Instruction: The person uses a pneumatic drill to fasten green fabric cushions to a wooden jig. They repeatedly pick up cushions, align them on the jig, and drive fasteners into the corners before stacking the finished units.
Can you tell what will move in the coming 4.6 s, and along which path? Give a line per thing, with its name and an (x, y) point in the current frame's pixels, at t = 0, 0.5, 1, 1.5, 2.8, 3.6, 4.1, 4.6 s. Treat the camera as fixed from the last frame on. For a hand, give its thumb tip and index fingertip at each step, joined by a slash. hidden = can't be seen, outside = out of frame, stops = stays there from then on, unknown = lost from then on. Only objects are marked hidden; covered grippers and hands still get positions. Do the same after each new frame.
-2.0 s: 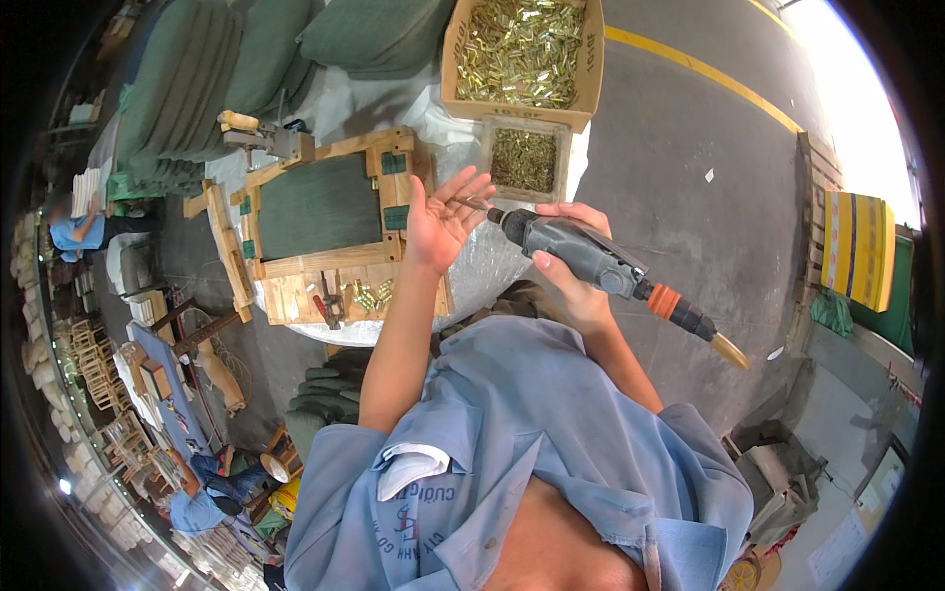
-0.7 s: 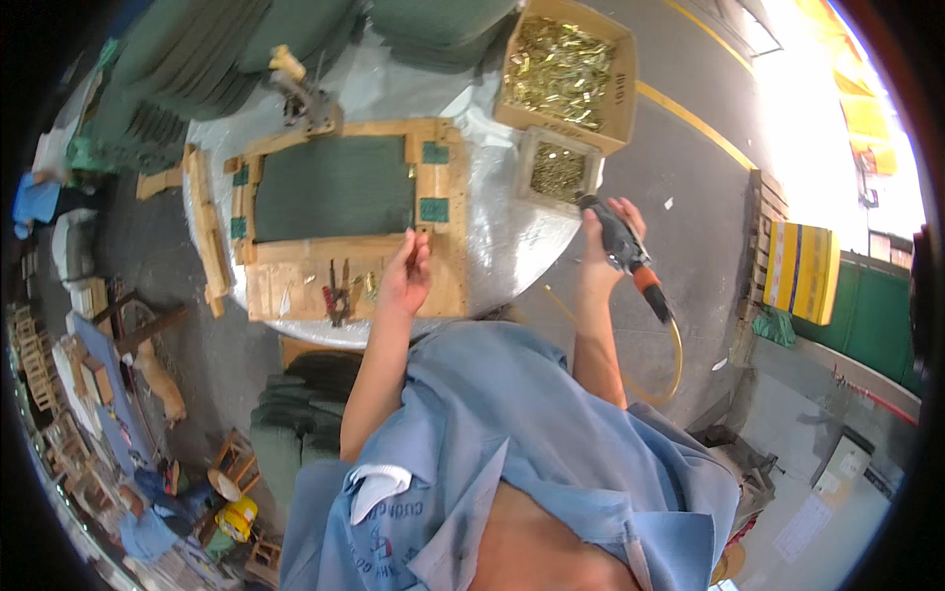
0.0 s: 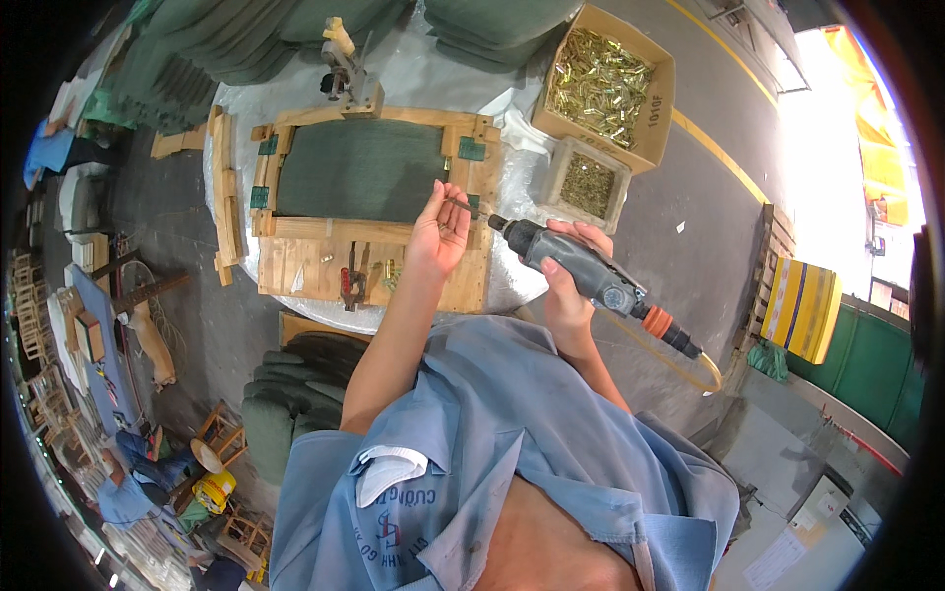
grey pneumatic drill: (594, 275) (650, 284) (624, 277) (631, 303) (591, 322) (587, 316) (643, 298) (680, 263)
handful of small brass screws: (447, 229) (413, 257) (402, 268) hidden hidden hidden hidden hidden
left hand: (436, 186)/(444, 188) (401, 215)/(410, 214) (392, 233)/(403, 234) (456, 264)/(459, 267) (467, 289)/(471, 294) (476, 281)/(480, 285) (501, 241)/(488, 263) (592, 183)/(575, 207)
right hand: (543, 262)/(577, 223) (615, 253)/(656, 236) (596, 243)/(628, 231) (601, 277)/(643, 267) (551, 317)/(565, 290) (548, 312)/(559, 287) (601, 289)/(624, 260) (643, 256)/(676, 231)

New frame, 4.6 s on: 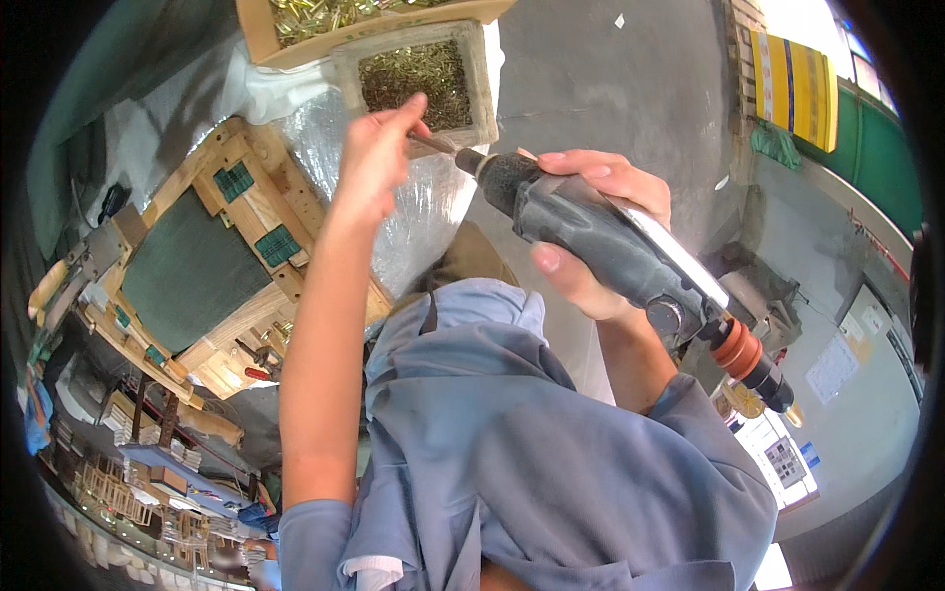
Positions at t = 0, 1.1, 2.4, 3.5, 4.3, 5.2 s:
grey pneumatic drill: (613, 248) (512, 436) (453, 336) (245, 295) (217, 265) (207, 236)
left hand: (417, 88)/(416, 134) (251, 249)/(301, 210) (269, 226)/(277, 216) (263, 225)/(263, 211) (272, 236)/(252, 199) (247, 263)/(240, 239)
right hand: (530, 250)/(589, 172) (446, 426)/(474, 380) (385, 343)/(384, 260) (251, 298)/(202, 269) (224, 282)/(186, 232) (211, 259)/(170, 224)

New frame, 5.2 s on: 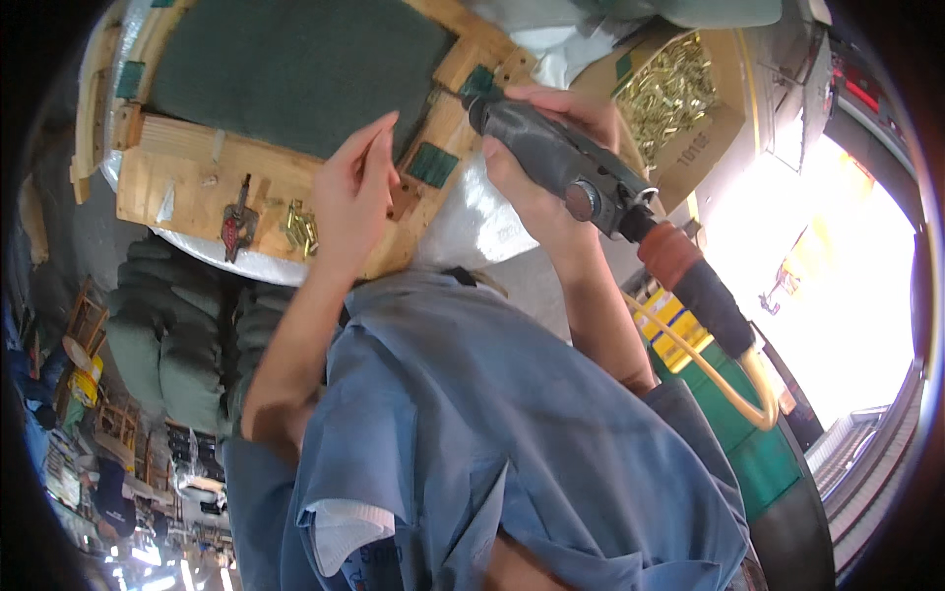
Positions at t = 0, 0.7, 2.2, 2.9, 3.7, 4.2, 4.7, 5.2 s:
grey pneumatic drill: (579, 174) (597, 408) (618, 398) (623, 360) (598, 180) (550, 127) (531, 396) (419, 441)
handful of small brass screws: hidden (416, 214) (425, 256) hidden hidden hidden (309, 219) hidden
left hand: (386, 140)/(392, 110) (369, 182)/(430, 154) (400, 216)/(450, 203) (417, 212)/(428, 215) (374, 124)/(390, 132) (367, 125)/(388, 132) (243, 179)/(321, 149) (226, 187)/(273, 175)
right hand: (485, 141)/(541, 93) (536, 394)/(606, 362) (569, 391)/(632, 355) (571, 348)/(632, 303) (508, 161)/(571, 107) (455, 132)/(502, 77) (442, 377)/(525, 308) (335, 406)/(414, 367)

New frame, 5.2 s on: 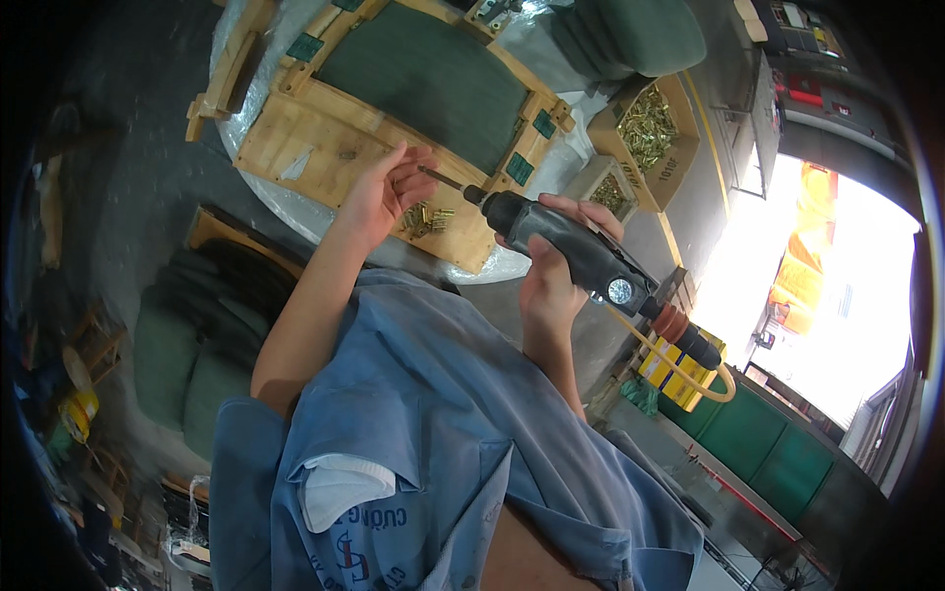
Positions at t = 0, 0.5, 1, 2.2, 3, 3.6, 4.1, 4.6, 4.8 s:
grey pneumatic drill: (588, 259) (561, 230) (560, 200) (540, 95) outside outside outside (493, 165) (471, 195)
left hand: (396, 143)/(425, 150) (382, 147)/(392, 141) (367, 142)/(376, 141) (356, 98)/(362, 105) (337, 63)/(362, 42) (345, 65)/(363, 41) (271, 98)/(289, 89) (243, 137)/(299, 109) (259, 140)/(308, 112)
right hand: (530, 238)/(581, 204) (520, 211)/(567, 177) (523, 185)/(556, 158) (512, 85)/(531, 70) outside outside outside (414, 161)/(459, 100) (397, 188)/(446, 130)

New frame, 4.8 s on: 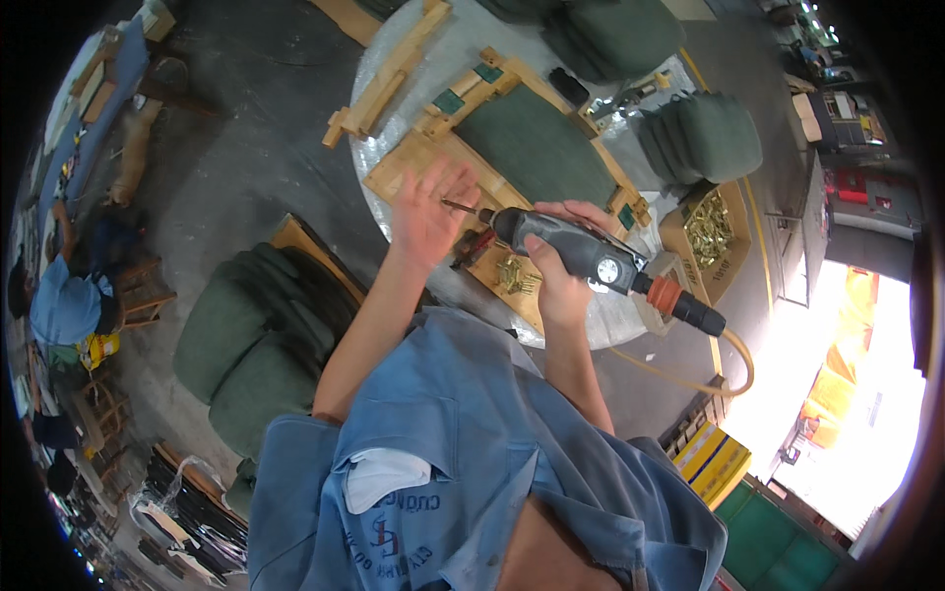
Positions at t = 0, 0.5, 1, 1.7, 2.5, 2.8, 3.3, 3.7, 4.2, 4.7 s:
grey pneumatic drill: (586, 256) (579, 255) (561, 222) (592, 205) (589, 108) (578, 99) (546, 71) (551, 47) (551, 50) (581, 71)
handful of small brass screws: (437, 205) (439, 234) (414, 209) hidden hidden hidden hidden hidden hidden hidden
left hand: (404, 168)/(447, 160) (434, 205)/(446, 188) (400, 190)/(407, 166) (433, 150)/(428, 141) (461, 133)/(437, 104) stops
right hand: (533, 238)/(576, 204) (529, 245)/(567, 207) (523, 214)/(560, 178) (550, 188)/(589, 158) (544, 94)/(572, 81) (533, 89)/(558, 74) (504, 72)/(520, 49) (510, 57)/(523, 38) (511, 63)/(524, 44) (533, 68)/(555, 51)

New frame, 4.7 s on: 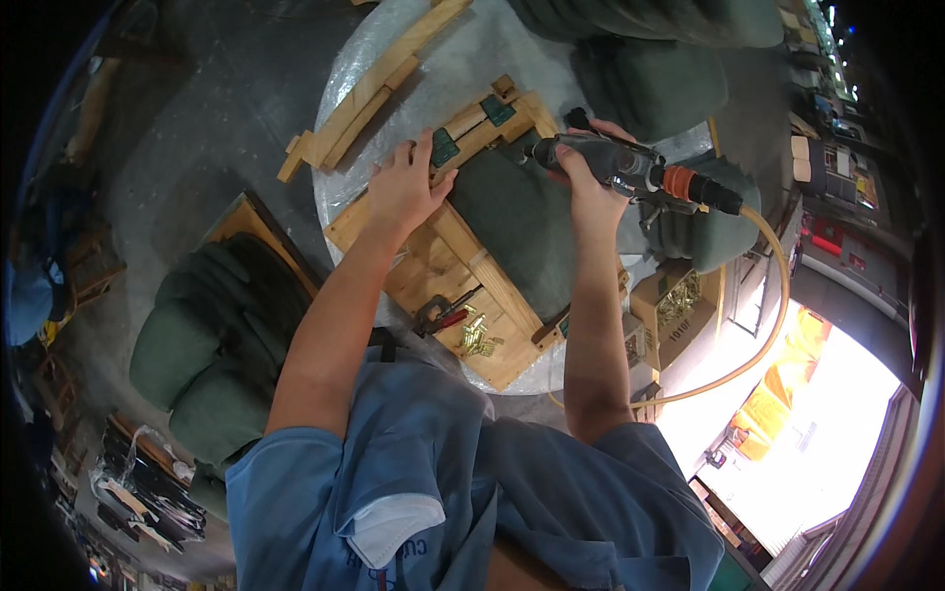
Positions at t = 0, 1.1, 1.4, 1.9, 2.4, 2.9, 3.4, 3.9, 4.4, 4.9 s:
grey pneumatic drill: (617, 167) (615, 193) (610, 211) (621, 182) (583, 111) (615, 192) (596, 368) (578, 311) (571, 308) hidden
left hand: (450, 173)/(428, 129) (450, 175)/(427, 133) (450, 176)/(426, 133) (449, 174)/(426, 133) (448, 172)/(426, 130) (451, 168)/(427, 129) (457, 170)/(430, 128) (326, 369)/(309, 350) (320, 317)/(330, 309) (303, 217)/(319, 218)
right hand: (560, 146)/(594, 124) (565, 166)/(602, 146) (567, 180)/(604, 165) (565, 165)/(593, 136) (522, 127)/(536, 92) (558, 177)/(592, 148) (609, 381)/(599, 353) (577, 333)/(564, 296) (565, 316)/(552, 302) (596, 309)/(582, 303)

